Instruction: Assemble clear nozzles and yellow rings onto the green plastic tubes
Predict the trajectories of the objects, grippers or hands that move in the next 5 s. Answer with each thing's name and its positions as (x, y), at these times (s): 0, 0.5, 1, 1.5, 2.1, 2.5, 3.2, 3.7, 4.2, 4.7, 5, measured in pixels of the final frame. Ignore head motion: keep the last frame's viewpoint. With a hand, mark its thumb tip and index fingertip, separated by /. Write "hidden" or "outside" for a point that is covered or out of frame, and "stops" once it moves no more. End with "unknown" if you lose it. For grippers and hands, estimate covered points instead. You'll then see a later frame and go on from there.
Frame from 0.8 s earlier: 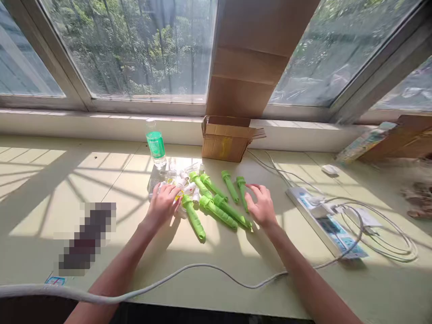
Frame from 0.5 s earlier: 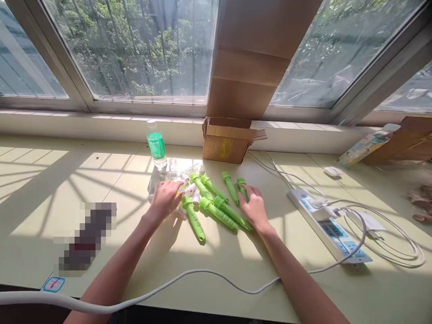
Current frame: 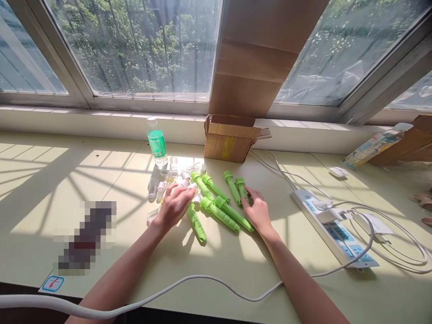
green plastic tube: (243, 192) (245, 193) (245, 192) (245, 191) (245, 191) (245, 192) (249, 189) (239, 195) (226, 203) (221, 207) (221, 210)
yellow ring: hidden hidden hidden hidden hidden hidden (195, 195) (195, 190) (207, 188) (205, 194) (205, 198)
left hand: (189, 197)/(197, 193) (190, 197)/(195, 190) (190, 198)/(198, 194) (193, 199)/(198, 194) (193, 199)/(198, 194) (190, 198)/(196, 192) (194, 199)/(194, 194) (196, 196)/(196, 198) (204, 188)/(204, 190) (209, 203)/(203, 198) (209, 206)/(204, 199)
right hand: (244, 198)/(244, 188) (244, 198)/(243, 189) (247, 198)/(246, 187) (246, 199)/(245, 187) (246, 199)/(245, 187) (247, 199)/(245, 187) (251, 198)/(248, 186) (242, 200)/(244, 187) (230, 210)/(228, 198) (226, 214)/(221, 205) (226, 215)/(220, 207)

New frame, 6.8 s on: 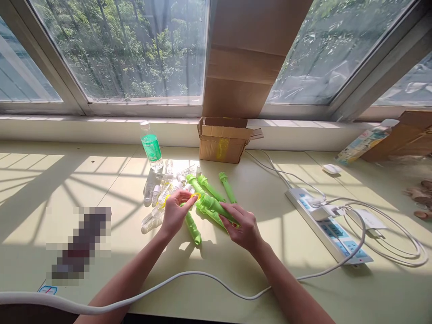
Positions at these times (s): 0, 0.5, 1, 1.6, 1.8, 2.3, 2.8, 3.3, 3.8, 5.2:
left hand: (198, 198)/(194, 198) (204, 208)/(201, 200) (202, 210)/(200, 201) (202, 208)/(197, 202) (202, 208)/(198, 202) (202, 207)/(200, 202) (203, 210)/(198, 204) stops
right hand: (223, 216)/(219, 205) (220, 217)/(215, 206) (219, 217)/(213, 206) (217, 219)/(212, 206) (217, 218)/(212, 205) (217, 218)/(212, 205) (216, 217)/(212, 206) (214, 218)/(211, 207) (214, 216)/(209, 208) (217, 215)/(209, 214)

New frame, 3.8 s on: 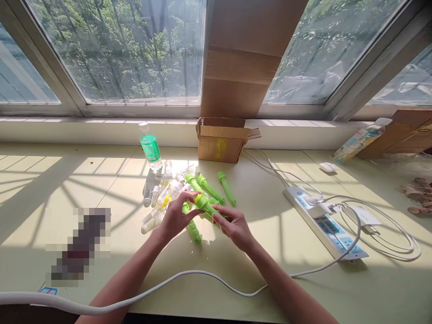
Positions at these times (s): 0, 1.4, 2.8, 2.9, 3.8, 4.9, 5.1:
yellow ring: (198, 199) (201, 200) (204, 200) (204, 200) (205, 204) stops
left hand: (202, 210)/(194, 205) (204, 211)/(198, 204) (198, 208)/(201, 206) stops
right hand: (213, 215)/(208, 207) (215, 214)/(208, 213) (212, 215)/(212, 217) (214, 213)/(214, 222) (209, 222)/(213, 214) (211, 215)/(208, 217) (210, 218)/(213, 213)

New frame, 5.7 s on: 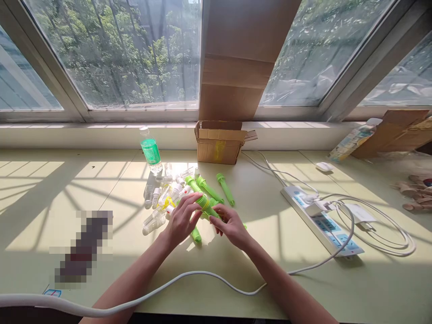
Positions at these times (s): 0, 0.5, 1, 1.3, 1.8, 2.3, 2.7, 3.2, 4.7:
yellow ring: (205, 204) (205, 206) (204, 206) (208, 203) (208, 202) (208, 201) (210, 199) (212, 197) (208, 200)
left hand: (200, 212)/(203, 210) (200, 212)/(203, 210) (199, 210)/(203, 208) (201, 211)/(202, 207) (202, 212)/(203, 205) (202, 211)/(202, 206) (200, 209)/(200, 205) (193, 201)/(183, 179) (185, 195)/(188, 193)
right hand: (209, 217)/(212, 220) (210, 218)/(213, 226) (212, 215)/(210, 219) (217, 208)/(213, 214) (217, 206)/(214, 219) (216, 207)/(214, 221) (219, 206)/(217, 219) (222, 204)/(219, 217) (218, 206)/(215, 218)

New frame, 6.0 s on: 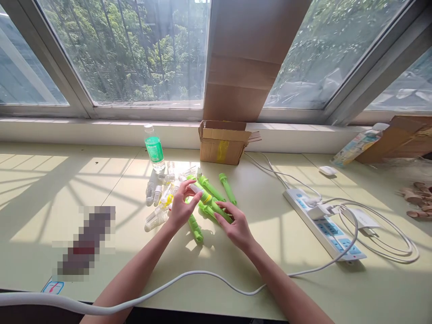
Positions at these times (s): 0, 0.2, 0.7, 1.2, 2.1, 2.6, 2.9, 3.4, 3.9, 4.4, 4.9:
clear nozzle cap: hidden hidden hidden hidden hidden hidden hidden hidden (166, 178) (166, 182) (172, 186)
left hand: (201, 194)/(197, 182) (200, 193)/(197, 184) (201, 193)/(195, 181) (201, 194)/(196, 183) (202, 194)/(194, 181) (180, 185)/(177, 181) (172, 191)/(169, 189) (170, 190)/(171, 184) (173, 183)/(170, 175) (172, 178)/(169, 174) (169, 180)/(171, 177)

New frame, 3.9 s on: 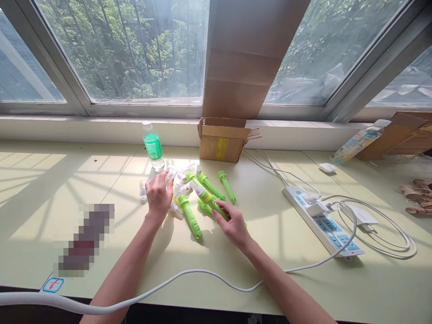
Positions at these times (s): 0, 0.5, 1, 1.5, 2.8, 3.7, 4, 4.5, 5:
yellow ring: (208, 199) (208, 198) (208, 198) (207, 201) (203, 203) stops
white nozzle insert: (196, 187) (196, 187) (196, 188) (195, 189) (190, 195) stops
clear nozzle cap: (165, 176) (165, 180) (171, 183) (176, 189) (180, 194) (184, 194) (184, 195) (188, 199) (188, 197)
left hand: (172, 181)/(169, 172) (170, 175)/(168, 172) (167, 177)/(170, 175) (173, 184)/(174, 181) (173, 178)/(176, 174) (179, 178)/(176, 181) (179, 178)/(176, 180) (188, 183)/(184, 188) (181, 179)/(187, 177)

